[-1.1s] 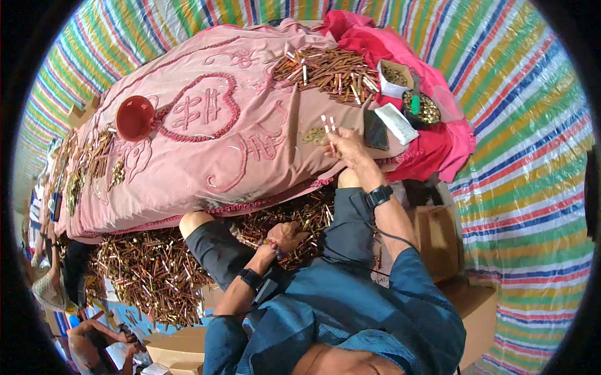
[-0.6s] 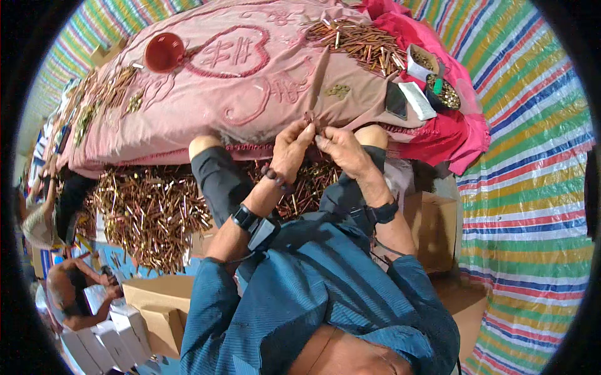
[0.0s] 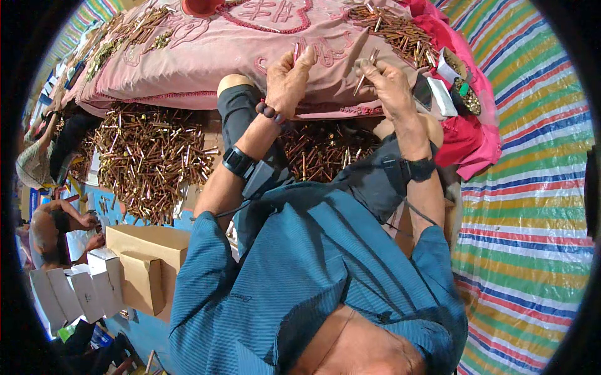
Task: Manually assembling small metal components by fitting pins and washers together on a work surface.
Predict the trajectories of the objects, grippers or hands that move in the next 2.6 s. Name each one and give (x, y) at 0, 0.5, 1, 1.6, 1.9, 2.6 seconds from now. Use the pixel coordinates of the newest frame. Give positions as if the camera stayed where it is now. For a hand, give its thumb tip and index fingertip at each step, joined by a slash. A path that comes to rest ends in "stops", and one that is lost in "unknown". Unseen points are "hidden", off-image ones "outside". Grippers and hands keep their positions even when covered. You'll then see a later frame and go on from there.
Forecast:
reddish metal tubes: (298, 54) (294, 55) (295, 54) (288, 56) (281, 63) hidden
left hand: (312, 49)/(310, 64) (306, 54)/(307, 67) (304, 54)/(305, 63) (297, 52)/(300, 63) (288, 51)/(294, 60) (301, 74)/(306, 74)
right hand: (362, 60)/(355, 73) (326, 127)/(325, 126) (307, 156)/(296, 151) (303, 161)/(295, 158) (307, 161)/(301, 159) (323, 167)/(326, 163)

